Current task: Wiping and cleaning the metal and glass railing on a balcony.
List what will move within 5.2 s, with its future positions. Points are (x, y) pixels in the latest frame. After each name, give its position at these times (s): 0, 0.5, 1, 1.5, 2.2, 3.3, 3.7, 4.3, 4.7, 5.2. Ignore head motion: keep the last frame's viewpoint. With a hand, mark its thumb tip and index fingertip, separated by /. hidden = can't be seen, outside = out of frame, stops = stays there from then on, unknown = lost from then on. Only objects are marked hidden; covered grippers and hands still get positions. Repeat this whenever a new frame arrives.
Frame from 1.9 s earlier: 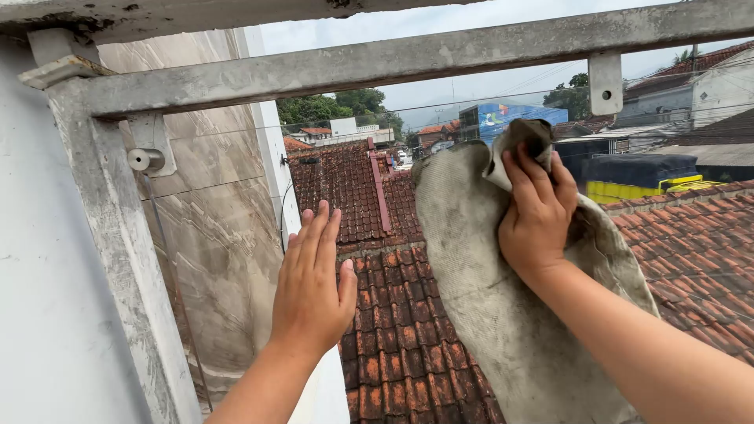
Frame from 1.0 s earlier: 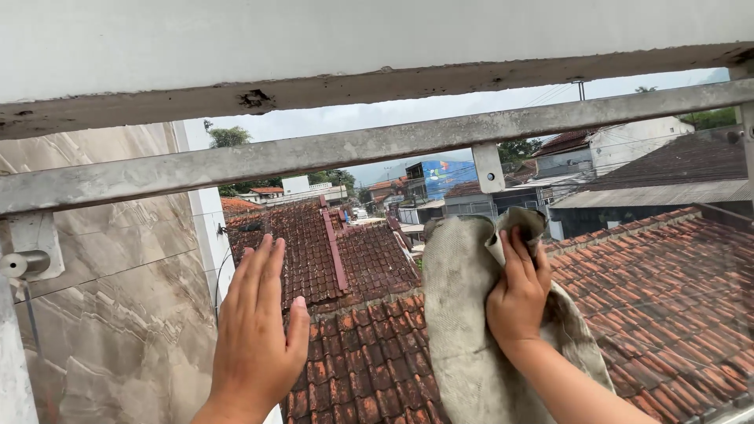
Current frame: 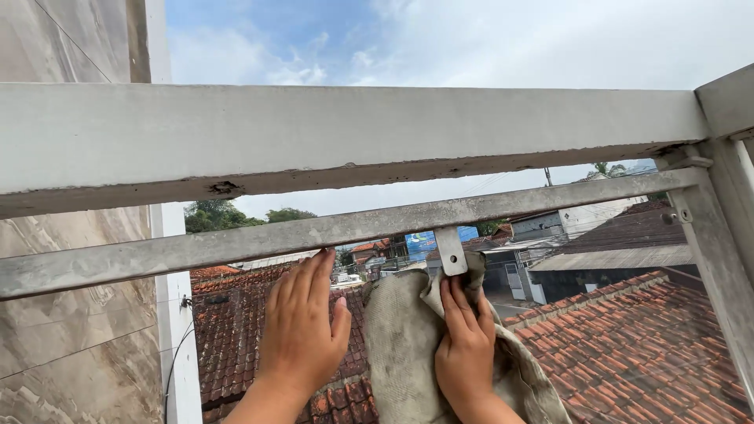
dirty grey-green cleaning cloth: (430, 347) (434, 398) (384, 376) (415, 365) (436, 361) (421, 397) outside outside outside outside
left hand: (340, 302)/(323, 253) (338, 302)/(326, 267) (334, 298)/(323, 273) (335, 296)/(323, 270) (334, 299)/(321, 273) (332, 301)/(321, 269) (331, 304)/(324, 272) (333, 304)/(323, 271) (331, 303)/(319, 272) (339, 319)/(321, 263)
right hand: (456, 328)/(444, 286) (435, 404)/(424, 385) (408, 335)/(391, 290) (430, 316)/(410, 276) (459, 326)/(439, 285) (446, 356)/(432, 311) outside/(441, 413) outside/(335, 398) (488, 406)/(457, 382) outside/(342, 407)

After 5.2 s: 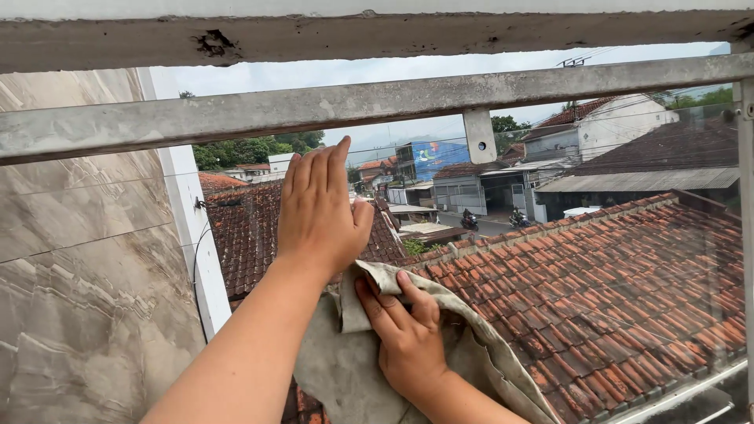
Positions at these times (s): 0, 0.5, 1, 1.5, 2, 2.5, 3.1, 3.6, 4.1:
dirty grey-green cleaning cloth: (395, 353) (554, 359) (410, 384) (550, 382) (414, 418) (558, 390) outside (562, 373) outside
left hand: (360, 201)/(341, 138) (334, 316)/(332, 249) (329, 312)/(342, 255) (328, 323)/(340, 267) (322, 324)/(328, 261) (324, 328)/(332, 264) (325, 338)/(334, 275) (317, 360)/(320, 294) (294, 374)/(289, 303)
right hand: (387, 321)/(363, 286) (540, 312)/(511, 282) (394, 349)/(361, 320) (520, 334)/(484, 313) (375, 384)/(343, 368) (516, 363)/(473, 354) (363, 417)/(337, 401) (519, 333)/(487, 316) outside

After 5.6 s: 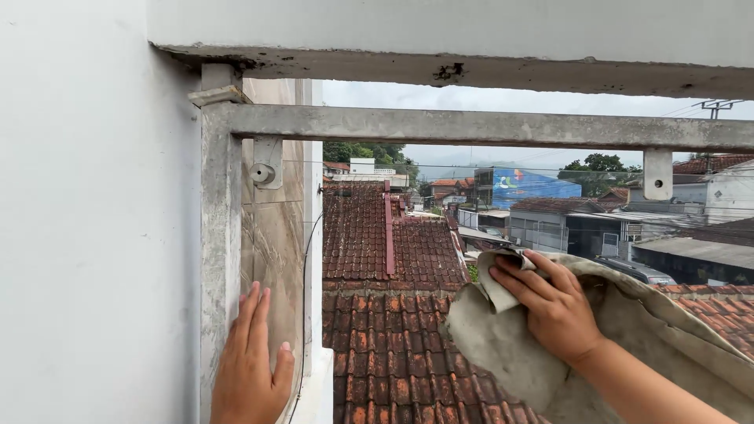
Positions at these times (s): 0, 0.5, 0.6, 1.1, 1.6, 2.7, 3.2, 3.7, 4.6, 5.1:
dirty grey-green cleaning cloth: (571, 336) (402, 382) (412, 399) (495, 330) (370, 406) outside (428, 373) outside outside (442, 368)
left hand: (283, 347)/(261, 292) (273, 344)/(248, 288) (272, 345)/(249, 286) (272, 346)/(243, 285) (274, 345)/(248, 287) (256, 332)/(256, 294) (254, 326)/(255, 291) (247, 334)/(249, 295) (256, 350)/(241, 304) (251, 353)/(236, 304)
right hand: (531, 291)/(495, 269) (365, 379)/(333, 355) outside/(351, 412) (448, 282)/(411, 262) (341, 393)/(314, 368) outside (390, 300)/(360, 275) outside outside (399, 336)/(358, 320)

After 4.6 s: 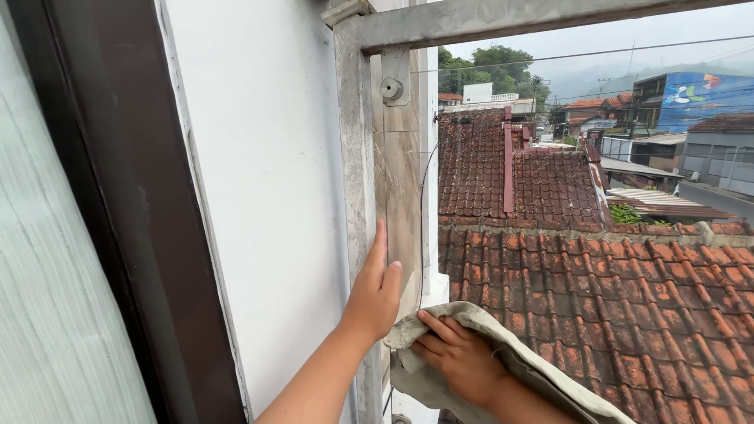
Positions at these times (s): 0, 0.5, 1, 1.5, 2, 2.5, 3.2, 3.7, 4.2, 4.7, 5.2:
dirty grey-green cleaning cloth: (477, 367) (593, 304) (477, 356) (613, 380) (531, 328) (643, 409) outside (629, 344) (478, 316) (562, 330) outside
left hand: (395, 262)/(379, 222) (391, 264)/(375, 221) (399, 271)/(387, 232) (400, 279)/(381, 235) (403, 279)/(382, 235) (483, 301)/(464, 245) (567, 291)/(552, 232) (508, 282)/(492, 226) (422, 290)/(400, 240) (481, 290)/(449, 241) (571, 269)/(550, 204)
right hand: (438, 358)/(414, 338) (538, 267)/(492, 246) (431, 324)/(410, 303) (568, 369)/(536, 353) (481, 275)/(449, 243) (571, 379)/(547, 358) outside (659, 287)/(670, 239) (475, 257)/(466, 216) (500, 275)/(475, 249) (748, 267)/(703, 237)

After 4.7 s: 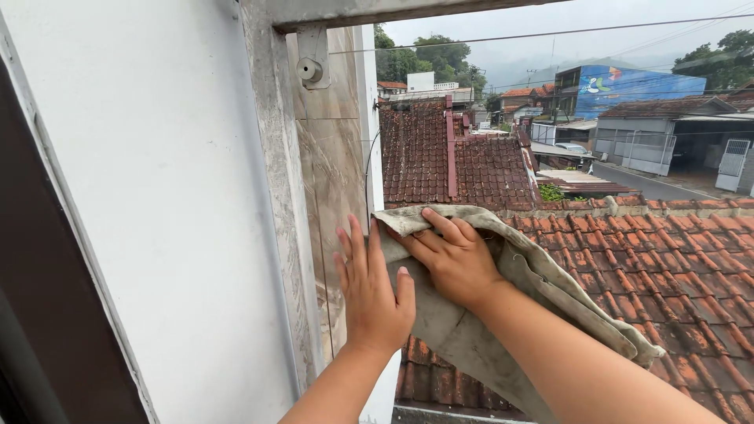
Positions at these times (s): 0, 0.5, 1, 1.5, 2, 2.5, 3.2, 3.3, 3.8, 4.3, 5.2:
dirty grey-green cleaning cloth: (477, 300) (668, 297) (710, 302) (480, 260) (376, 258) (394, 248) (565, 195) (547, 190) (353, 173) (337, 202) (537, 166)
left hand: (402, 270)/(367, 224) (480, 243)/(458, 182) (443, 216)/(411, 156) (370, 226)/(344, 168) (364, 232)/(344, 188) (457, 203)/(411, 161) (673, 193)/(721, 155) (650, 182)/(698, 147) (415, 141)/(434, 104) (382, 147)/(389, 109) (663, 147)/(705, 120)
right hand: (422, 254)/(397, 231) (623, 229)/(588, 205) outside (505, 201)/(517, 152) (371, 218)/(364, 171) (695, 187)/(710, 145) (704, 205)/(742, 158) (702, 207)/(743, 158) (733, 206)/outside (748, 172)/outside (717, 174)/outside

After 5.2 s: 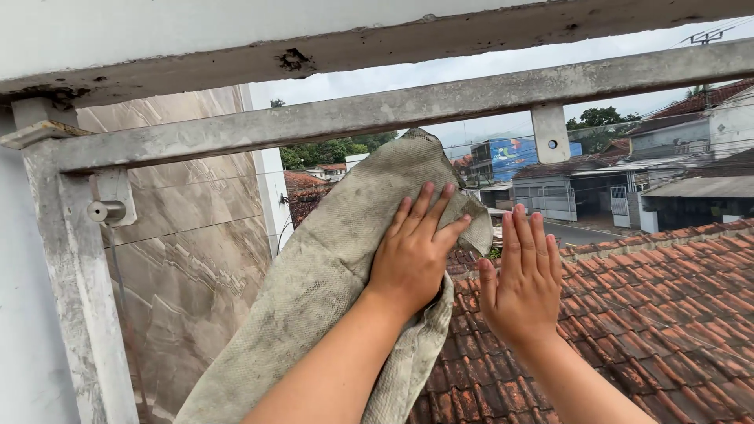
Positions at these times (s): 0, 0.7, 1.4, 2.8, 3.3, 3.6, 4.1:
dirty grey-green cleaning cloth: (348, 271) (105, 343) (266, 294) (426, 325) (355, 276) (392, 319) (344, 347)
left hand: (443, 241)/(465, 215) (178, 269)/(184, 231) (322, 241)/(306, 200) (512, 323)/(527, 301) (470, 256)/(488, 241) (486, 293)/(505, 270) (447, 331)/(476, 317)
right hand: (486, 258)/(512, 213) (499, 255)/(522, 207) (540, 246)/(551, 205) (583, 249)/(573, 218) (564, 250)/(573, 214) (558, 251)/(567, 214) (558, 254)/(569, 216)

